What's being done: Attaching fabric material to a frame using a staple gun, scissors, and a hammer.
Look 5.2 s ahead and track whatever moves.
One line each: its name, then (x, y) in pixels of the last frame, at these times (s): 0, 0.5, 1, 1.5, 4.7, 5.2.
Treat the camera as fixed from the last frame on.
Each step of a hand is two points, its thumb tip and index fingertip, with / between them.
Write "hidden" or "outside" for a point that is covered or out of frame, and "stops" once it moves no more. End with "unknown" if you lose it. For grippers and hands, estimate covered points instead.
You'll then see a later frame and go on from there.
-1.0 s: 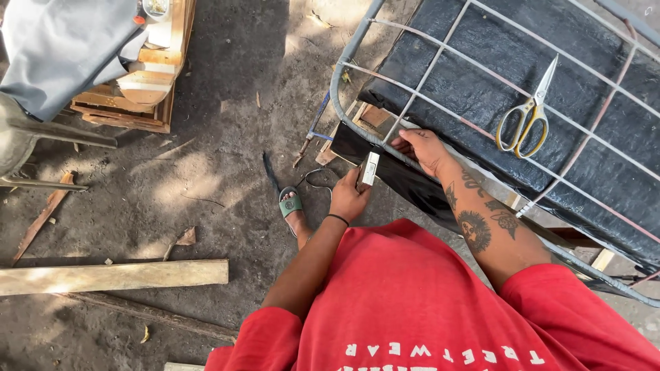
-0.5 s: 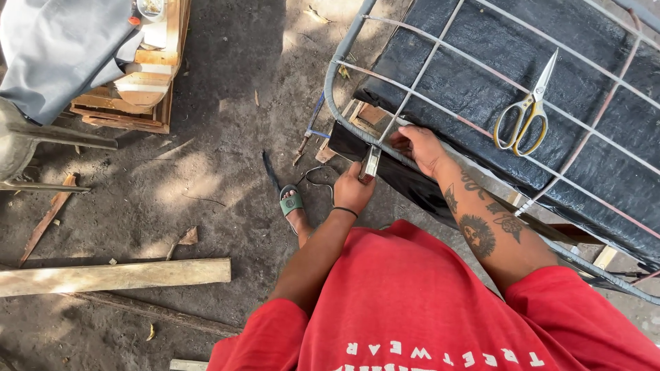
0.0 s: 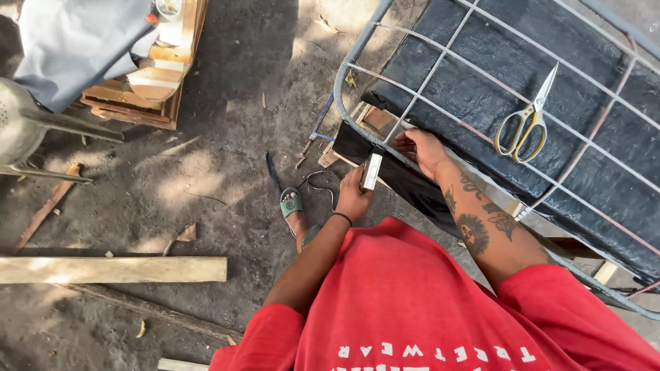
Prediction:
gold-handled scissors: (529, 117) (529, 117) (529, 117) (529, 117) (283, 103) (228, 102)
left hand: (369, 186)/(368, 169) (370, 182)/(365, 172) (369, 181)/(365, 174) (374, 174)/(365, 174) unknown
right hand: (406, 132)/(396, 136) (406, 133)/(397, 136) (402, 135)/(393, 137) (407, 134)/(396, 138) (279, 121)/(285, 92) (213, 93)/(230, 85)

